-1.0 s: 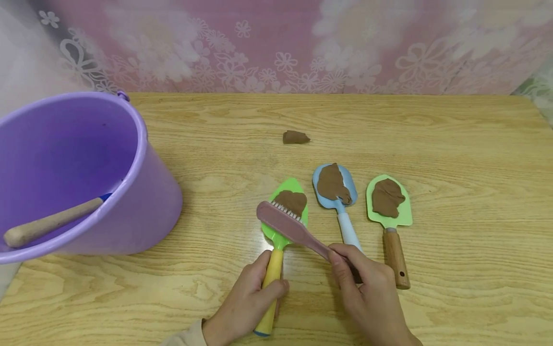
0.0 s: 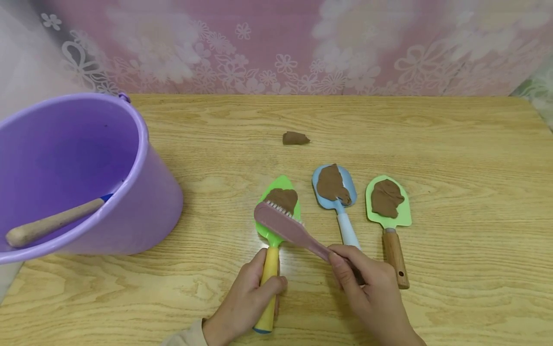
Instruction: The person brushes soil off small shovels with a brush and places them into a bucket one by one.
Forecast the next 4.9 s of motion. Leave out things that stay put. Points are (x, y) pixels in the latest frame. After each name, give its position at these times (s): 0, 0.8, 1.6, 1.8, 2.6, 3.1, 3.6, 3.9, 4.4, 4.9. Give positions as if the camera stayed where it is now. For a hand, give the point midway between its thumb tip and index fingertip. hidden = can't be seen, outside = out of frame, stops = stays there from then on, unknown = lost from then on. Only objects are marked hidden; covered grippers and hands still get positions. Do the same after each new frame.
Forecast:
pink scrub brush: (308, 240) (311, 240) (312, 239) (320, 229) (320, 230) (322, 230) (323, 228) (318, 233) (334, 222) (333, 225)
brown clump of soil: (283, 200) (284, 200) (282, 198) (276, 195) (273, 195) (274, 193) (274, 191) (281, 196) (289, 190) (246, 208)
right hand: (336, 255) (335, 254) (338, 253) (345, 248) (346, 250) (347, 248) (349, 248) (345, 250) (356, 244) (354, 244)

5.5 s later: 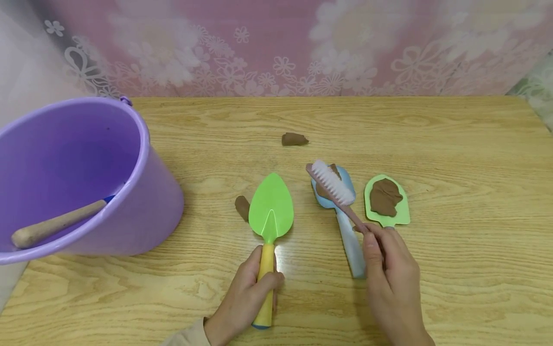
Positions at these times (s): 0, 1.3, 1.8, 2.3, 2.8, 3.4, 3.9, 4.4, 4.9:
green shovel with yellow handle: (269, 241) (269, 242) (271, 242) (270, 240) (278, 238) (280, 236) (281, 236) (285, 238) (285, 239)
pink scrub brush: (347, 210) (339, 220) (335, 224) (328, 228) (322, 236) (329, 232) (321, 238) (318, 241) (325, 235)
left hand: (285, 271) (286, 273) (287, 273) (288, 270) (294, 262) (291, 253) (291, 255) (294, 258) (294, 258)
right hand: (365, 232) (358, 240) (357, 239) (350, 243) (344, 246) (352, 244) (345, 247) (345, 249) (349, 247)

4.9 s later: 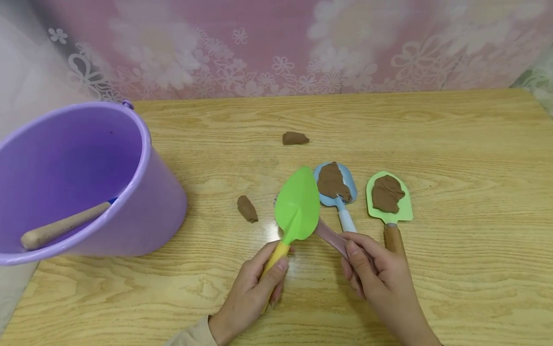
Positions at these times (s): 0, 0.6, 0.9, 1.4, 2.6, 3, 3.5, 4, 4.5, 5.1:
pink scrub brush: (327, 233) (329, 229) (335, 224) (329, 232) (346, 223) (334, 230) (325, 237) (321, 240) (315, 246) (314, 248)
right hand: (350, 244) (352, 241) (359, 239) (353, 242) (368, 239) (361, 242) (350, 247) (344, 250) (339, 256) (335, 257)

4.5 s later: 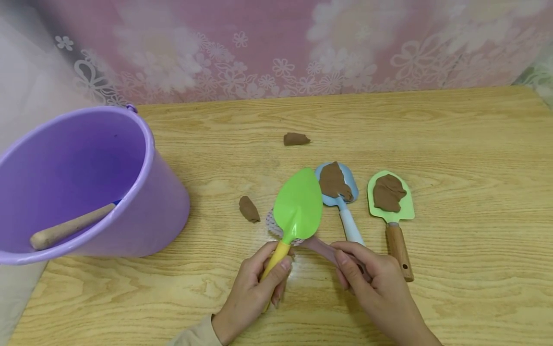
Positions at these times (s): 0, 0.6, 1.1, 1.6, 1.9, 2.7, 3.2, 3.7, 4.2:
pink scrub brush: (316, 245) (315, 247) (317, 247) (319, 245) (320, 244) (321, 245) (321, 244) (331, 236) (352, 223)
right hand: (340, 255) (336, 256) (338, 257) (342, 256) (343, 255) (345, 255) (346, 254) (354, 247) (374, 240)

